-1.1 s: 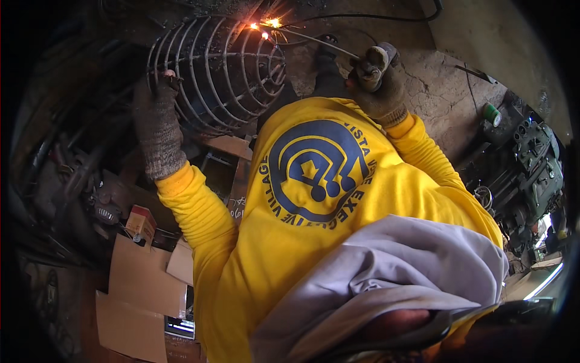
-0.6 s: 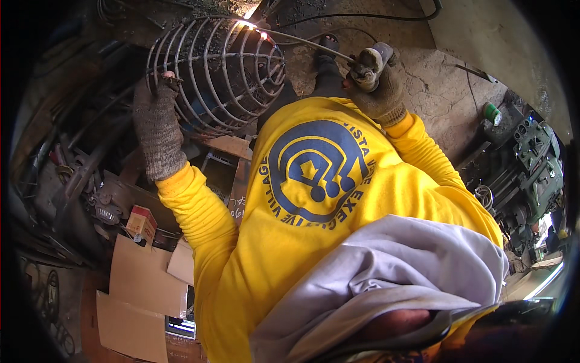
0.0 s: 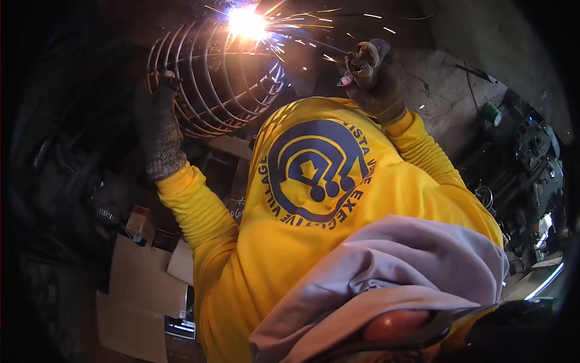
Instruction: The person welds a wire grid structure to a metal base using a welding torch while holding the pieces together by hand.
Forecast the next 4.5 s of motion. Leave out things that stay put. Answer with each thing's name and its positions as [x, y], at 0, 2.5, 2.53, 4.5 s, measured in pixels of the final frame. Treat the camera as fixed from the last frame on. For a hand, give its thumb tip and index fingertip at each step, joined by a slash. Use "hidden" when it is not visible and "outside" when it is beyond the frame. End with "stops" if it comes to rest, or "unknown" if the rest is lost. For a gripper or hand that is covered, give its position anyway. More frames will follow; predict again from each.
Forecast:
welding electrode holder with rod: [365, 62] [373, 61] [372, 60] [375, 50]
right hand: [345, 87]/[354, 57] [343, 81]/[353, 53] [343, 81]/[352, 53] [346, 71]/[352, 50]

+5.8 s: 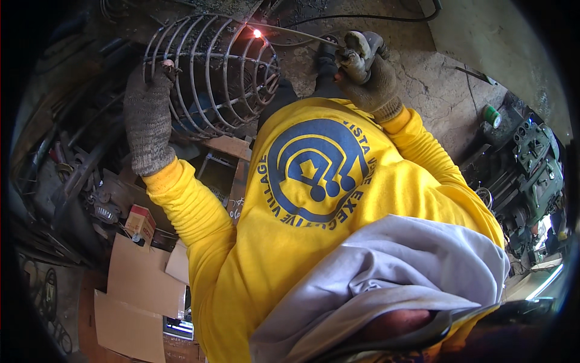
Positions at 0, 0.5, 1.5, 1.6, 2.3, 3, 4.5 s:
left hand: [167, 62]/[156, 59] [169, 62]/[160, 62] [161, 82]/[149, 66] [162, 79]/[148, 64] [169, 67]/[158, 63] [181, 68]/[148, 60] [178, 67]/[142, 59]
right hand: [339, 81]/[335, 58] [337, 78]/[339, 55] [340, 73]/[342, 41] [340, 72]/[342, 41] [340, 78]/[344, 52] [342, 69]/[334, 44] [340, 76]/[342, 49]

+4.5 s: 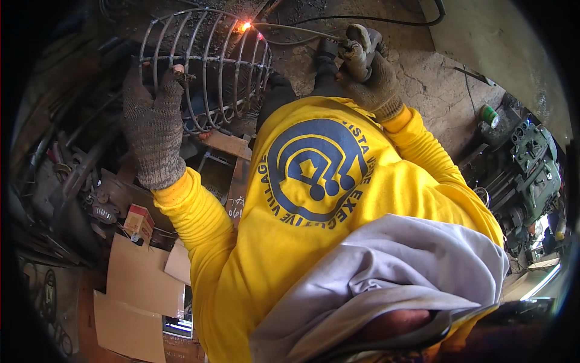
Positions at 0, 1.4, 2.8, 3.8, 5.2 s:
left hand: [181, 68]/[144, 59] [173, 62]/[152, 54] [164, 63]/[150, 56] [171, 59]/[154, 52] [154, 85]/[134, 73]
right hand: [341, 77]/[343, 51] [343, 77]/[341, 52] [343, 67]/[328, 50] [340, 76]/[331, 53] [333, 72]/[335, 41]

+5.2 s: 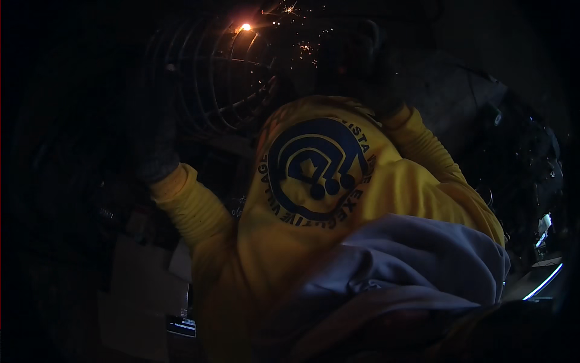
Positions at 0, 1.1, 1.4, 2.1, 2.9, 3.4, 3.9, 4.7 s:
curved wire grid cage: [212, 73] [204, 61] [204, 58] [202, 58] [201, 59] [200, 59] [202, 59] [207, 60]
welding electrode holder with rod: [361, 45] [352, 38] [348, 36] [343, 35] [349, 38] [344, 37] [341, 35] [350, 41]
left hand: [159, 82]/[138, 70] [187, 66]/[143, 58] [194, 66]/[143, 57] [182, 75]/[152, 70] [179, 75]/[150, 52] [182, 75]/[146, 68] [179, 81]/[148, 69] [191, 72]/[149, 51]
right hand: [340, 68]/[342, 37] [332, 68]/[333, 41] [331, 67]/[330, 40] [331, 58]/[320, 31] [332, 64]/[323, 39] [327, 66]/[323, 37] [327, 60]/[316, 35] [331, 71]/[326, 47]

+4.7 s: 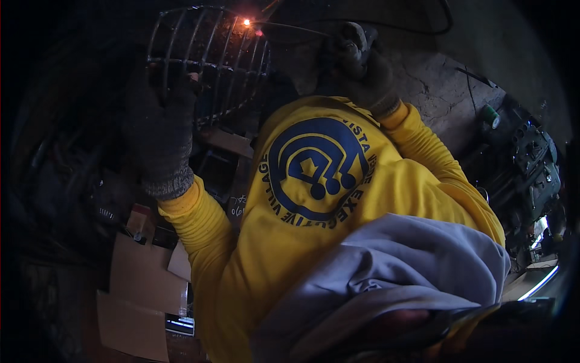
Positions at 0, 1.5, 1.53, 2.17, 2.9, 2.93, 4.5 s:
welding electrode holder with rod: [353, 47] [340, 45] [341, 45] [336, 45] [340, 47] stops
left hand: [193, 77]/[150, 55] [180, 75]/[155, 59] [180, 73]/[155, 59] [168, 85]/[163, 61] [182, 70]/[153, 57] [183, 70]/[153, 58] [178, 71]/[158, 61]
right hand: [332, 77]/[328, 53] [324, 74]/[323, 48] [324, 73]/[322, 49] [325, 68]/[312, 43] [323, 73]/[318, 43] [323, 74]/[316, 44] [326, 75]/[325, 46]

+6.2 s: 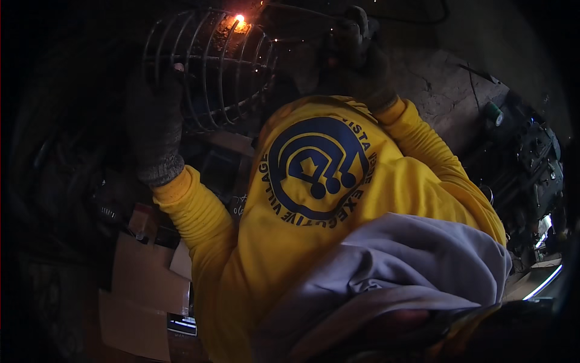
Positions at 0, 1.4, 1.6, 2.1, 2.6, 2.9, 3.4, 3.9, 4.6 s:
welding electrode holder with rod: [352, 34] [339, 38] [337, 37] [332, 37] [343, 38] [339, 39] stops
left hand: [175, 76]/[158, 58] [205, 73]/[161, 57] [203, 72]/[164, 59] [181, 91]/[159, 83] [202, 76]/[159, 53] [196, 74]/[163, 57] [183, 83]/[159, 65] [183, 82]/[169, 59] [202, 75]/[161, 60]
right hand: [330, 63]/[331, 43] [322, 69]/[332, 43] [321, 68]/[327, 42] [322, 62]/[311, 36] [323, 68]/[326, 38] [323, 69]/[332, 47] [320, 67]/[322, 43] [324, 72]/[323, 49] [320, 71]/[331, 46]

